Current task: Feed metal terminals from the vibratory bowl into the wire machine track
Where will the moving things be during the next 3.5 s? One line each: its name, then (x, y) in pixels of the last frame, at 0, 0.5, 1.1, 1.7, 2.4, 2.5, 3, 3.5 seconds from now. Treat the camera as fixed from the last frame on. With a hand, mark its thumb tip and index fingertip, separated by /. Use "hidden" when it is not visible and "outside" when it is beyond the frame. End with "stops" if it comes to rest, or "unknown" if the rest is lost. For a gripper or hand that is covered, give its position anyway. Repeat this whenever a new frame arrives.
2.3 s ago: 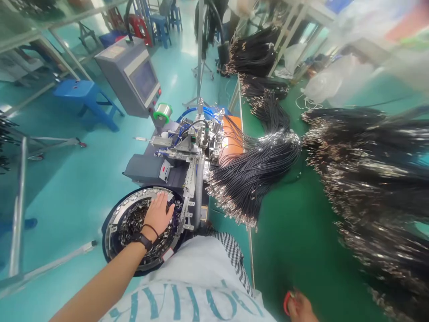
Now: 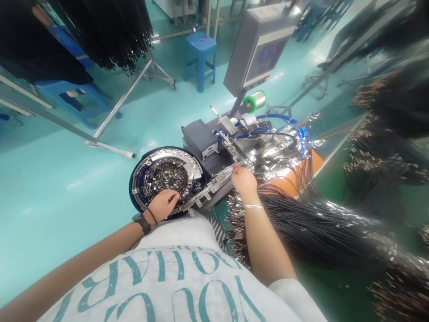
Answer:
red-handled scissors: (237, 169) (224, 179) (221, 181) (221, 182) (213, 196) (208, 199) (204, 199) (208, 195)
left hand: (179, 194)/(180, 197) (180, 196)/(181, 197) (180, 196)/(181, 197) (179, 196)/(181, 195) (180, 204)/(183, 196) (179, 204)/(183, 196) (175, 203)/(181, 199) (175, 204)/(182, 199)
right hand: (236, 174)/(236, 175) (227, 185)/(225, 188) (224, 187)/(222, 189) (224, 188)/(221, 190) (214, 201)/(211, 201) (211, 203)/(208, 204) (207, 204)/(204, 205) (210, 201)/(207, 203)

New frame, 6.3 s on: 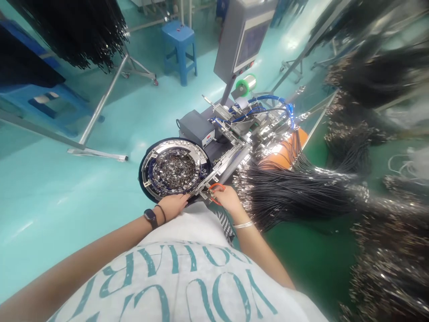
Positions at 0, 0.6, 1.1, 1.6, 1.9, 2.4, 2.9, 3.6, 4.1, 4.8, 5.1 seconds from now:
red-handled scissors: (215, 190) (206, 203) (207, 200) (206, 202) (206, 198) (205, 200) (200, 186) (201, 184) (214, 183) (235, 169) (225, 170)
right hand: (216, 194)/(214, 197) (204, 207)/(201, 204) (207, 205)/(204, 201) (205, 205)/(203, 201) (206, 202)/(205, 198) (205, 204)/(203, 201) (201, 190)/(203, 191) (205, 188)/(205, 191) (213, 187)/(213, 192) (235, 172)/(231, 171) (226, 172)/(225, 176)

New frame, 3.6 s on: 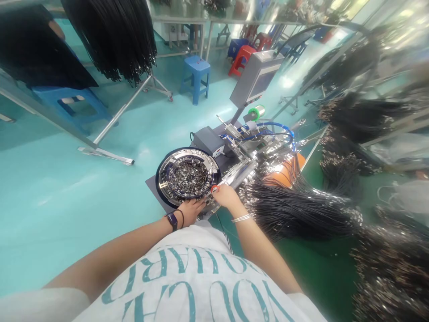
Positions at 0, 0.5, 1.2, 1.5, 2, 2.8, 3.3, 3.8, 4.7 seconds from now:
red-handled scissors: (214, 190) (226, 190) (245, 180) (235, 180) stops
left hand: (197, 215)/(206, 204) (198, 212)/(207, 203) (195, 206)/(198, 205) (194, 207)/(196, 206) (195, 210)/(202, 201) (206, 206)/(216, 190) (207, 204)/(211, 193) (207, 204)/(209, 193) (209, 198)/(211, 196)
right hand: (217, 194)/(217, 197) (225, 193)/(224, 198) (245, 183)/(241, 182) (237, 182)/(234, 186) stops

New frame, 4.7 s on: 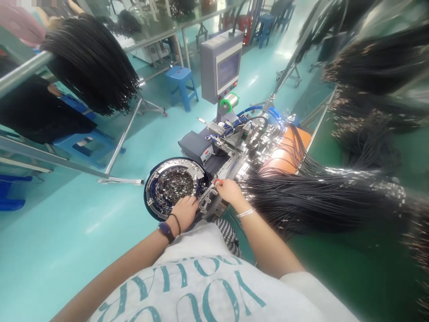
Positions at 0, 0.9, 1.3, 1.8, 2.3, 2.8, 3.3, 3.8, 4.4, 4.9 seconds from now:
red-handled scissors: (218, 182) (243, 171) (239, 156) (238, 153) (224, 168) (223, 172) (221, 171) (228, 174) (231, 173) (229, 167)
left hand: (195, 208)/(199, 205) (195, 206)/(205, 195) (196, 206)/(205, 197) (198, 208)/(202, 202) (197, 206)/(201, 201) stops
right hand: (219, 185)/(219, 190) (242, 173)/(239, 170) (239, 158)/(237, 162) (238, 156)/(238, 159) (225, 172)/(224, 176) (224, 174)/(224, 180) (222, 175)/(222, 180) (227, 176)/(227, 179) (227, 175)/(231, 175) (231, 175)/(229, 179)

